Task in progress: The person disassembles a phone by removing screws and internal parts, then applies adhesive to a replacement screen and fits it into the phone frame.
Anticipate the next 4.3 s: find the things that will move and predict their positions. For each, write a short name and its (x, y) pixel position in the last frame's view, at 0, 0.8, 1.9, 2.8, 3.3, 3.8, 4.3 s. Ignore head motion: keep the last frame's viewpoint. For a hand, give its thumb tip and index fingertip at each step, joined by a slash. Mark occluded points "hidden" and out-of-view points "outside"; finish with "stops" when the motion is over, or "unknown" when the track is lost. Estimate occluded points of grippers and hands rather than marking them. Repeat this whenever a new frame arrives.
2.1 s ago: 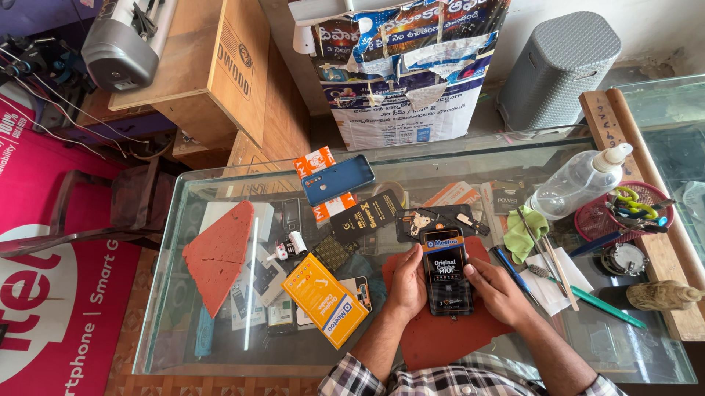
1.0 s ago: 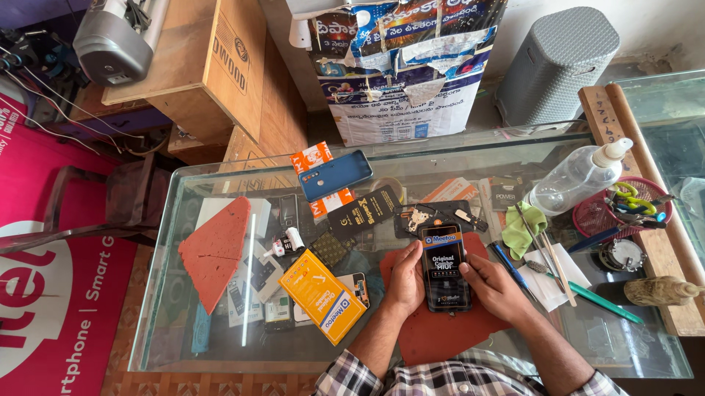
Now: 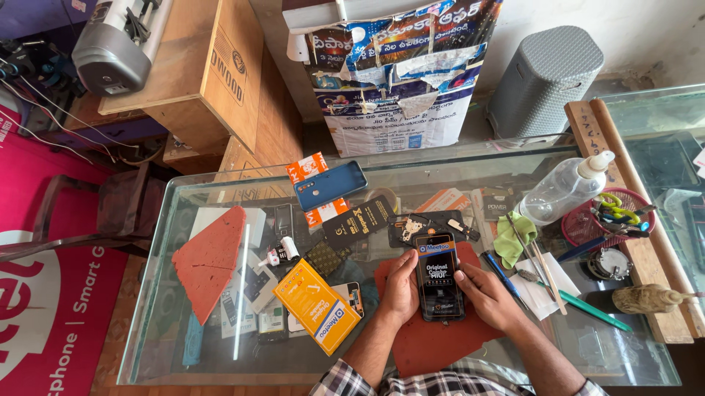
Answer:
right hand: (456, 273)/(449, 277) (458, 274)/(446, 276) (471, 269)/(451, 269) (471, 265)/(451, 265) stops

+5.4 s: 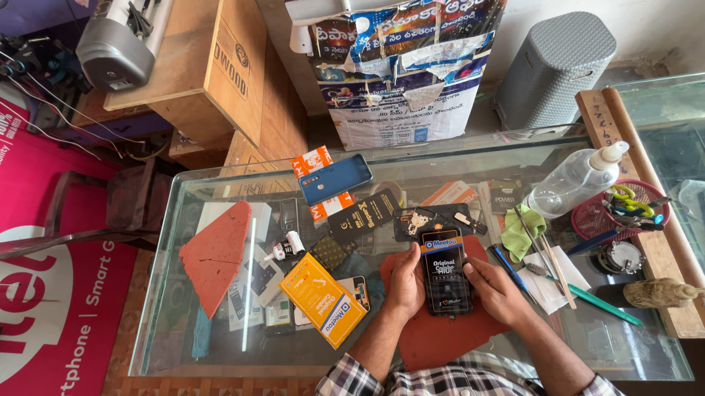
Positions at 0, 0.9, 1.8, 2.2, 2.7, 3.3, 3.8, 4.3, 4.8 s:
black phone frame with exposed internals: (446, 276) (446, 278) (436, 266) (439, 271) (440, 272) (435, 267) (425, 263) stops
replacement screen with flex cable: (445, 272) (445, 272) (435, 263) (438, 269) (439, 269) (434, 264) (424, 261) stops
left hand: (413, 242)/(440, 243) (441, 262)/(444, 251) (420, 251)/(427, 242) (406, 248)/(455, 243) (402, 251)/(444, 247) (398, 244)/(443, 233) (381, 247)/(426, 228) stops
right hand: (465, 267)/(456, 263) (470, 283)/(455, 277) (472, 306)/(447, 268) (456, 289)/(447, 272) (461, 276)/(452, 257) (458, 312)/(447, 279) (453, 322)/(445, 286) stops

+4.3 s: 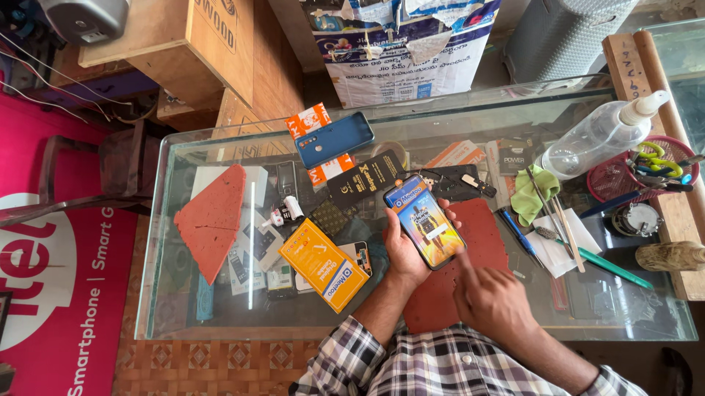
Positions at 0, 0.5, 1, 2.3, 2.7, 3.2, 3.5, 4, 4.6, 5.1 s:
black phone frame with exposed internals: (425, 223) (425, 223) (423, 223) (436, 228) (444, 238) (445, 237) (440, 233) (435, 226) stops
replacement screen with flex cable: (424, 221) (424, 221) (422, 221) (435, 226) (444, 233) (447, 233) (441, 229) (435, 224) stops
left hand: (381, 208)/(428, 190) (381, 208)/(428, 188) (380, 207)/(427, 188) (398, 207)/(450, 195) (413, 210)/(460, 206) (417, 213)/(454, 209) (408, 206)/(455, 200) (397, 205)/(446, 194) stops
right hand: (459, 283)/(455, 249) (457, 286)/(453, 252) (457, 286)/(451, 250) (447, 258)/(439, 226) (453, 246)/(444, 210) (450, 231)/(442, 194) (451, 242)/(440, 205) (457, 285)/(446, 253) (461, 294)/(454, 262) (461, 290)/(458, 259)

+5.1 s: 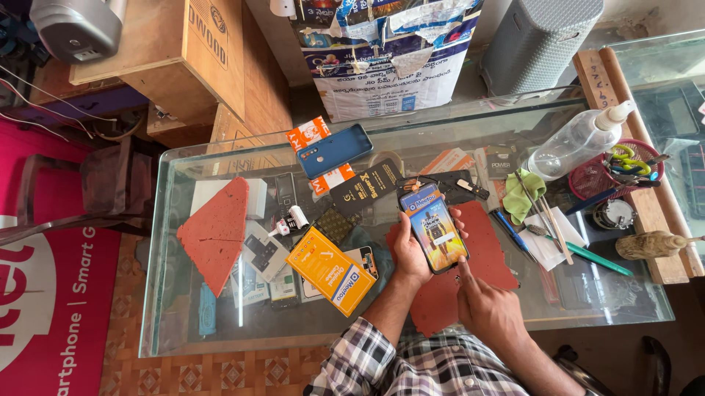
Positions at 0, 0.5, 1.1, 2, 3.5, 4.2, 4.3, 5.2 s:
black phone frame with exposed internals: (434, 230) (435, 230) (433, 236) (447, 241) (450, 258) (449, 261) (450, 262) (428, 247)
replacement screen with flex cable: (434, 228) (435, 228) (433, 233) (448, 239) hidden hidden hidden hidden
left hand: (396, 211)/(442, 198) (397, 210)/(442, 198) (400, 215)/(447, 205) (419, 217)/(455, 217) (416, 226)/(464, 230) (421, 230)/(469, 237) (419, 228)/(469, 238) (388, 218)/(437, 216)
right hand: (461, 288)/(456, 258) (452, 293)/(446, 264) (447, 274)/(443, 241) (469, 222)/(467, 194) (465, 250)/(467, 241) (466, 248)/(472, 238) (466, 246)/(472, 238) (462, 297)/(456, 275)

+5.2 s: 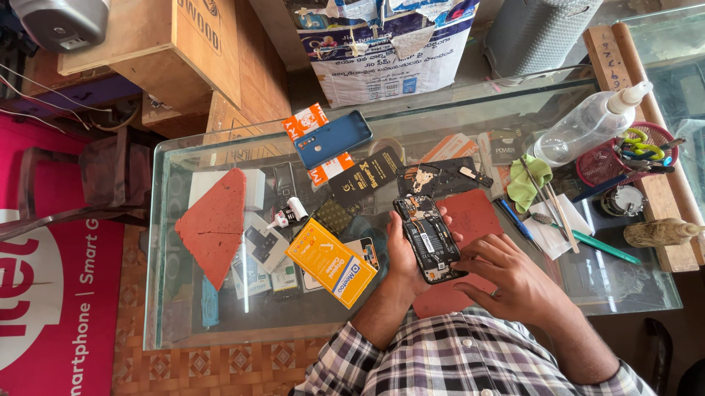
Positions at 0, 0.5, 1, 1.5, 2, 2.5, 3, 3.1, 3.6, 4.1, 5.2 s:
black phone frame with exposed internals: (428, 239) (426, 239) (456, 253) (457, 258) (441, 243) (427, 230) (429, 221) (424, 225) (429, 204) (357, 199) (362, 196)
replacement screen with flex cable: hidden hidden hidden hidden hidden hidden (397, 222) (397, 226) (410, 238) (337, 234) (436, 223)
small blue protective film: hidden hidden hidden hidden hidden hidden hidden hidden (430, 265) (356, 267) (446, 261)
left hand: (388, 210)/(438, 207) (387, 211)/(437, 209) (426, 221)/(479, 233) (436, 232)/(477, 230) (403, 215)/(454, 214) (382, 215)/(427, 195) (425, 226)/(421, 213) (426, 228)/(426, 217) (419, 235)/(411, 213) (345, 239)/(314, 207) (441, 265)/(411, 201)
right hand: (464, 290)/(458, 268) (458, 285)/(452, 266) (461, 245)/(481, 221) (460, 248)/(476, 214) (485, 254)/(479, 246) (441, 273)/(464, 223) (447, 262)/(472, 221) (446, 264)/(469, 221) (463, 252)/(486, 210) (381, 230)/(396, 199) (464, 262)/(464, 238)

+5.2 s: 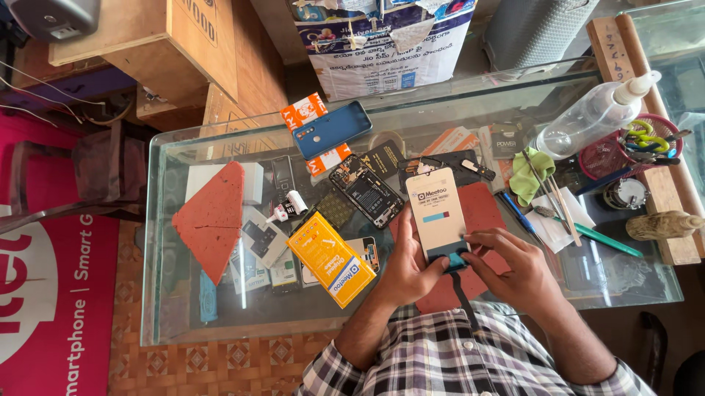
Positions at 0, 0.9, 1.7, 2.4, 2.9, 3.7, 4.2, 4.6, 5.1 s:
replacement screen with flex cable: (438, 219) (416, 212) (449, 226) (456, 225) (440, 221) (405, 215) stops
small blue protective film: (449, 257) hidden (482, 144) stops
left hand: (443, 261)/(413, 196) (416, 226)/(403, 199) (450, 250)/(442, 215) (454, 252)/(446, 217) (442, 242)/(435, 220) (409, 229)/(389, 205) (412, 230)/(389, 206) stops
right hand: (467, 259)/(468, 235) (471, 273)/(473, 268) (457, 238)/(460, 223) (462, 234)/(468, 228) (466, 276)/(470, 271) (528, 205)/(550, 173) (536, 205)/(546, 200) (538, 210)/(531, 201) (546, 216)/(557, 197)

